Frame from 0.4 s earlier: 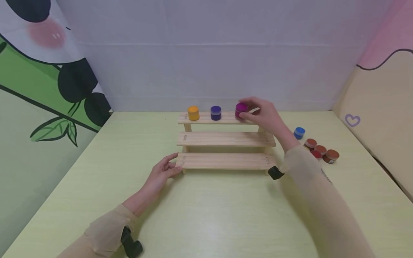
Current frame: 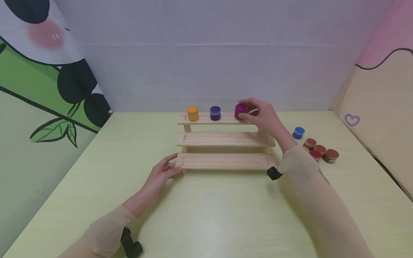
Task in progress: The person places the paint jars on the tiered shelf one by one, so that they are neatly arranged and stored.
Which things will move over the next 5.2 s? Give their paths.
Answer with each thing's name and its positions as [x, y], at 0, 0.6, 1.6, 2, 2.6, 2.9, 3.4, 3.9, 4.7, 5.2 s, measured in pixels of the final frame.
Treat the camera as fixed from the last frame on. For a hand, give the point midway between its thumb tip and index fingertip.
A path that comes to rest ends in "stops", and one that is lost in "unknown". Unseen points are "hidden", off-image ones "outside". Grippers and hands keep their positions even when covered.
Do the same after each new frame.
right hand: [233, 110] [233, 111] [233, 112] [234, 112] [235, 110] [240, 108] [252, 109] [261, 111] [271, 130] [273, 145]

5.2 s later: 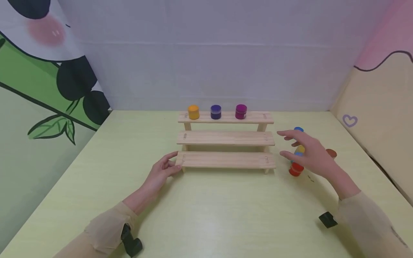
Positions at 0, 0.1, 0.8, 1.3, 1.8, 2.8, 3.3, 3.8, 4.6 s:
bright red paint jar: [296, 169] [296, 169] [296, 169] [296, 169] [295, 171] [294, 164] [293, 155] [290, 147] [283, 137]
right hand: [273, 144] [274, 147] [284, 163] [287, 166] [287, 171] [288, 163] [286, 155] [285, 147] [277, 137]

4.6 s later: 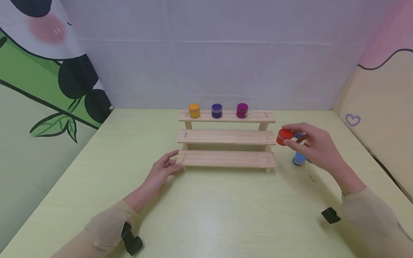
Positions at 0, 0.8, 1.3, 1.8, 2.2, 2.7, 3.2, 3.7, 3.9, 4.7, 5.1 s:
bright red paint jar: [285, 137] [274, 124] [268, 115] [264, 113] stops
right hand: [279, 136] [267, 122] [262, 113] [257, 109] stops

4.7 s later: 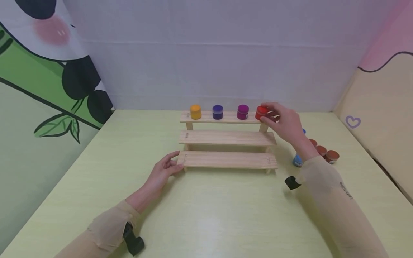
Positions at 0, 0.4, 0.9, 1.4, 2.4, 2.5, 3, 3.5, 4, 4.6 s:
right hand: [256, 112] [257, 111] [264, 111] [270, 115] [288, 141] [290, 143] [294, 153] [293, 159] [290, 164] [289, 162]

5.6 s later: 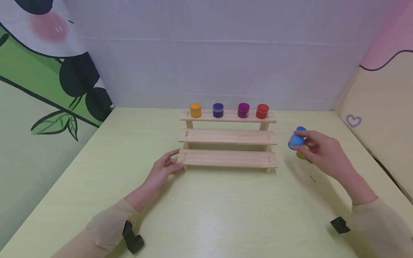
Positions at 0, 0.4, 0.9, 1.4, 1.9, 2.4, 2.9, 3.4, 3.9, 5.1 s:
light blue paint jar: [296, 142] [281, 138] [258, 132] [230, 124] [208, 125] [192, 129] [193, 132] stops
right hand: [288, 143] [275, 137] [251, 132] [223, 122] [200, 123] [186, 127] [186, 130] [188, 130] stops

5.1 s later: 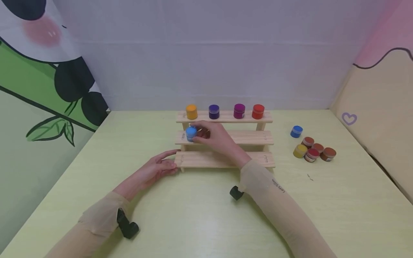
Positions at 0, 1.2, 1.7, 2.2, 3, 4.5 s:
right hand: [186, 132] [217, 119] [233, 129] [262, 136] [307, 139] [320, 150]

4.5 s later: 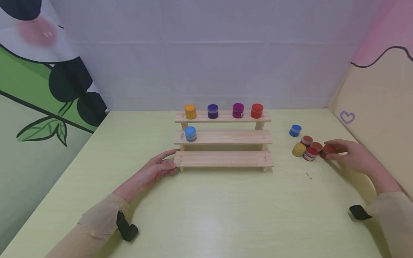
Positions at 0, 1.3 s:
brown paint jar: [327, 151] [310, 131]
right hand: [318, 149] [300, 129]

